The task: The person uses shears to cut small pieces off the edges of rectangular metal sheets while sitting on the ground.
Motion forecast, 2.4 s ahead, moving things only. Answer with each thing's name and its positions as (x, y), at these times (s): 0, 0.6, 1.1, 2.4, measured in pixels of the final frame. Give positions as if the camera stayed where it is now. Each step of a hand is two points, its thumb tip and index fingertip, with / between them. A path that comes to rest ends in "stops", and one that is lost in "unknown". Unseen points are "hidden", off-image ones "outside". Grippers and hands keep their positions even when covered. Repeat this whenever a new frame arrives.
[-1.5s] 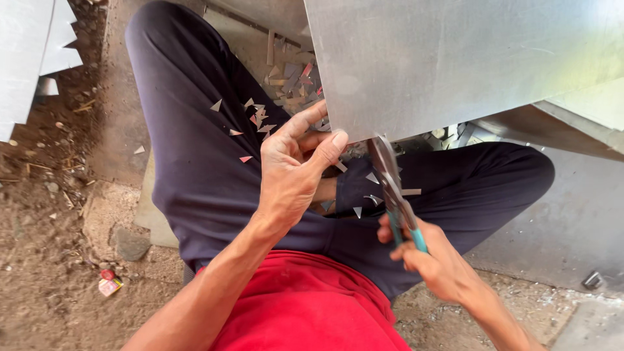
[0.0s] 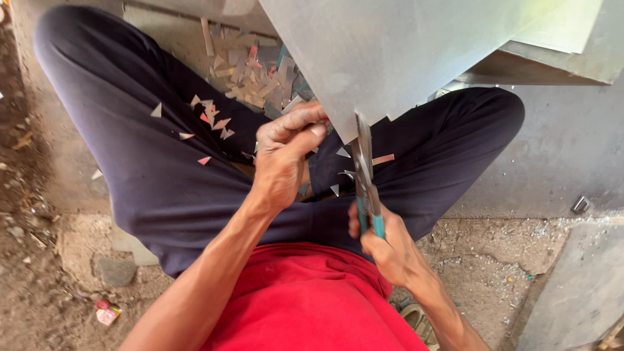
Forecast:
metal shears with teal handles: (366, 182) (380, 203) (428, 197) (379, 199)
rectangular metal sheet with notched corner: (390, 44) (375, 20) outside (339, 67)
left hand: (330, 125)/(334, 101) (334, 123)/(344, 105) (325, 124)/(336, 122) (359, 131)/(352, 124)
right hand: (369, 233)/(356, 222) (382, 250)/(368, 245) (399, 243)/(389, 230) (368, 250)/(354, 237)

